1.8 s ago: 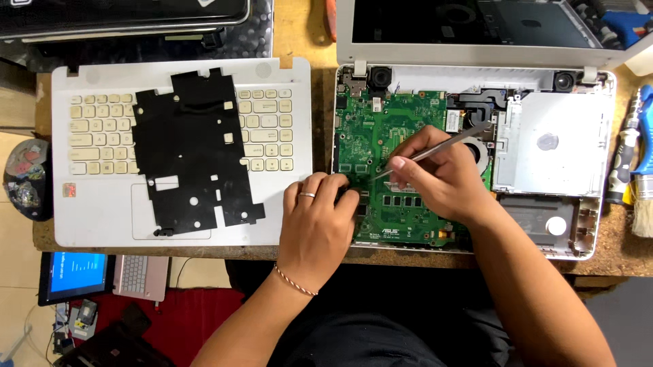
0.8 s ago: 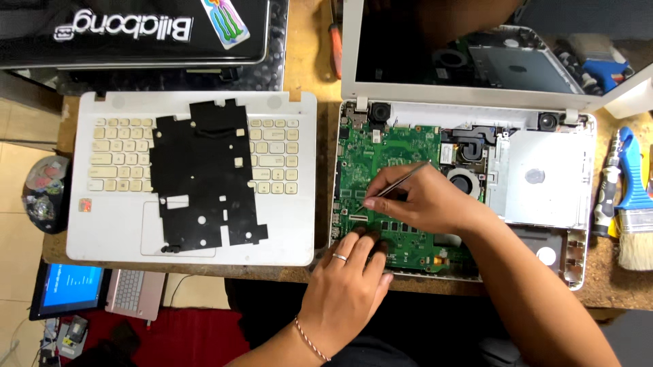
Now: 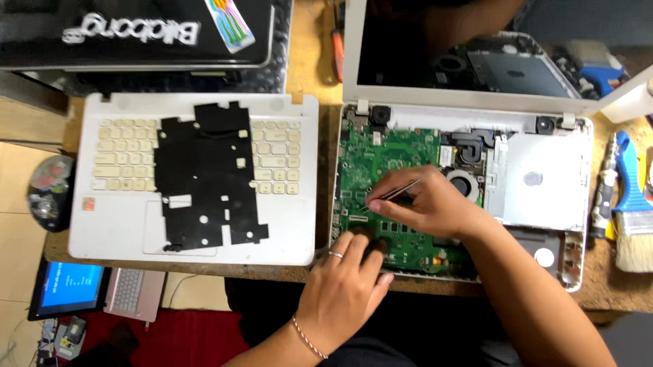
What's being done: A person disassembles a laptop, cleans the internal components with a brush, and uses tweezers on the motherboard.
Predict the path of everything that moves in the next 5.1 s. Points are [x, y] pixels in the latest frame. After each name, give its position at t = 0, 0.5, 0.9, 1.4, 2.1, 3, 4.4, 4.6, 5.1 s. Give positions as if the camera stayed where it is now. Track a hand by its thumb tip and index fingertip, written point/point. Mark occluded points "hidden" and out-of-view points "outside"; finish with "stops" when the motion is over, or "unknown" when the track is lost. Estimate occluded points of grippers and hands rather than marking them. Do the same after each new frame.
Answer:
metal tweezers: [392, 193] [405, 187] [409, 187] [407, 191] [403, 196] [398, 200] [402, 194] [410, 188] [435, 183]
left hand: [391, 276]/[377, 259] [389, 277]/[376, 252] [390, 275]/[376, 247] [390, 275]/[376, 247] [390, 275]/[376, 247] [389, 276]/[375, 247] [376, 275]/[369, 258] [377, 277]/[371, 257] [382, 283]/[371, 253]
right hand: [372, 205]/[368, 202] [375, 206]/[373, 203] [379, 204]/[376, 202] [377, 207]/[375, 203] [371, 213]/[368, 207] [369, 214]/[364, 209] [372, 208]/[371, 204] [377, 204]/[377, 201] [415, 177]/[408, 189]

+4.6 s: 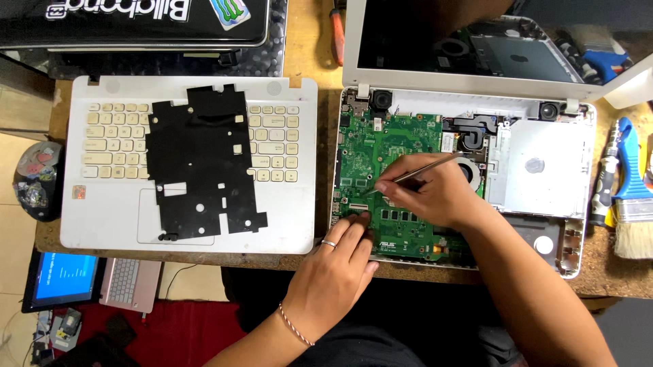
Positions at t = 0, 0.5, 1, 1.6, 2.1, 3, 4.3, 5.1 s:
metal tweezers: [410, 174] [438, 169] [639, 235] outside stops
white toothbrush: hidden hidden outside outside [571, 202] [405, 214] [406, 213] [412, 207]
left hand: [376, 264]/[369, 244] [381, 270]/[370, 240] [383, 258]/[374, 234] [391, 255]/[383, 233] [389, 277]/[379, 241] [384, 283]/[376, 240] stops
right hand: [377, 190]/[376, 187] [416, 162]/[408, 174] outside outside [570, 237]/[563, 197] [441, 234]/[406, 210] [446, 231]/[413, 205] [459, 228]/[415, 201]

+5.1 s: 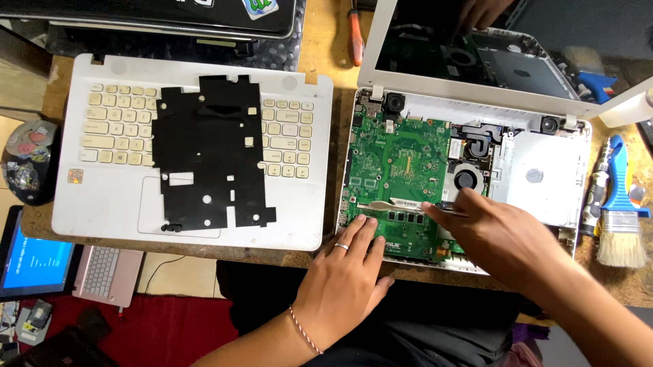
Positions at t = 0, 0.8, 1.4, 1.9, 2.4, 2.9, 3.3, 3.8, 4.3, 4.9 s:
metal tweezers: outside outside outside outside outside [461, 242] [451, 239] [456, 228] [441, 229] [435, 202]
white toothbrush: [416, 209] outside [650, 201] stops
left hand: [390, 281]/[382, 241] [384, 273]/[383, 238] [387, 279]/[386, 231] [384, 278]/[380, 230] [390, 288]/[385, 234] [393, 274]/[388, 223] [390, 272]/[388, 221] [392, 285]/[381, 245] [389, 285]/[378, 243] [392, 281]/[378, 238]
right hand: [462, 231]/[420, 204] outside outside outside outside [432, 234]/[439, 227] [426, 228]/[432, 229] [418, 227]/[424, 221] [405, 229]/[414, 225] [408, 209]/[411, 204]

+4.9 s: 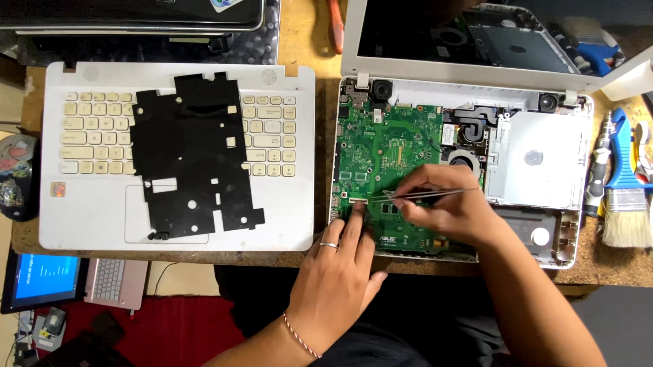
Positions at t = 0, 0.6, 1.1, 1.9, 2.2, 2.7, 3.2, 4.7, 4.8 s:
metal tweezers: [422, 195] [432, 197] [430, 200] [427, 206] [429, 205] [424, 209] [434, 201] [402, 166] [403, 168]
right hand: [396, 203]/[399, 197] [398, 199]/[403, 198] [397, 203]/[402, 201] [396, 206]/[400, 203] [397, 206]/[400, 202] [396, 208]/[399, 205] [402, 205]/[405, 202] [373, 184]/[373, 181] [375, 183]/[375, 181]

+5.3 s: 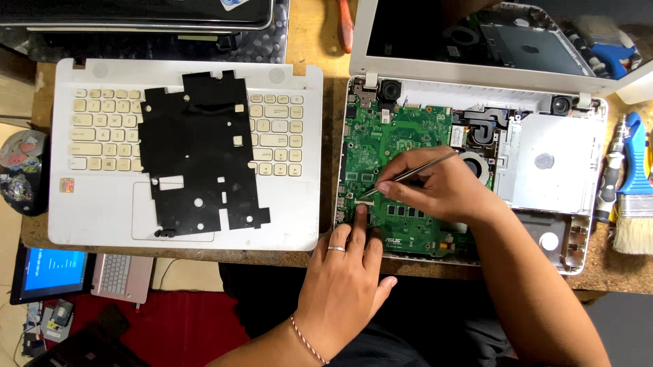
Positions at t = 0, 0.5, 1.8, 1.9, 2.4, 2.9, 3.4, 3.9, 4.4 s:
metal tweezers: [409, 174] [409, 174] [415, 193] [415, 192] [422, 188] [408, 194] [405, 193] [407, 207] [451, 171]
left hand: [395, 282]/[372, 240] [394, 283]/[374, 238] [393, 280]/[374, 232] [394, 280]/[373, 236] [394, 279]/[373, 238] [394, 278]/[374, 237] [392, 277]/[377, 227] stops
right hand: [379, 188]/[377, 185] [380, 188]/[378, 187] [379, 199]/[381, 196] [378, 200]/[378, 195] [378, 189]/[382, 188] [371, 195]/[371, 191] [369, 200]/[368, 191] [367, 207]/[367, 196] [396, 160]/[403, 151]

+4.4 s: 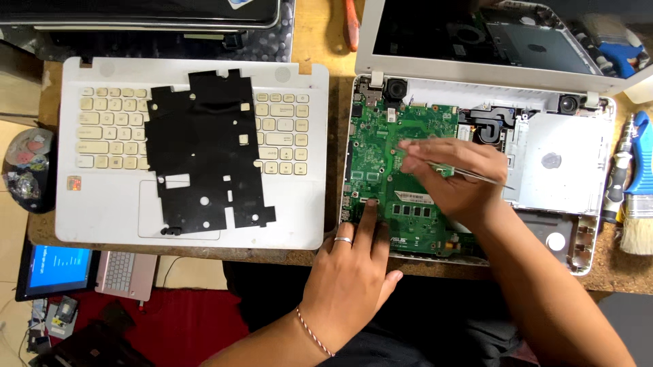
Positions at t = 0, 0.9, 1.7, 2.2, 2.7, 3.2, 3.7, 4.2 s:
metal tweezers: [455, 170] [415, 201] outside outside hidden hidden hidden hidden
white toothbrush: hidden hidden outside outside [540, 196] [404, 202] [407, 189] [404, 174]
left hand: [399, 277]/[382, 225] [397, 275]/[374, 243] [395, 257]/[376, 217] [393, 256]/[374, 217] [395, 286]/[376, 225] stops
right hand: [401, 160]/[407, 150] [375, 204]/[375, 193] outside outside [590, 202]/[590, 174] [445, 204]/[407, 190] [439, 191]/[418, 174] [437, 184]/[421, 168]

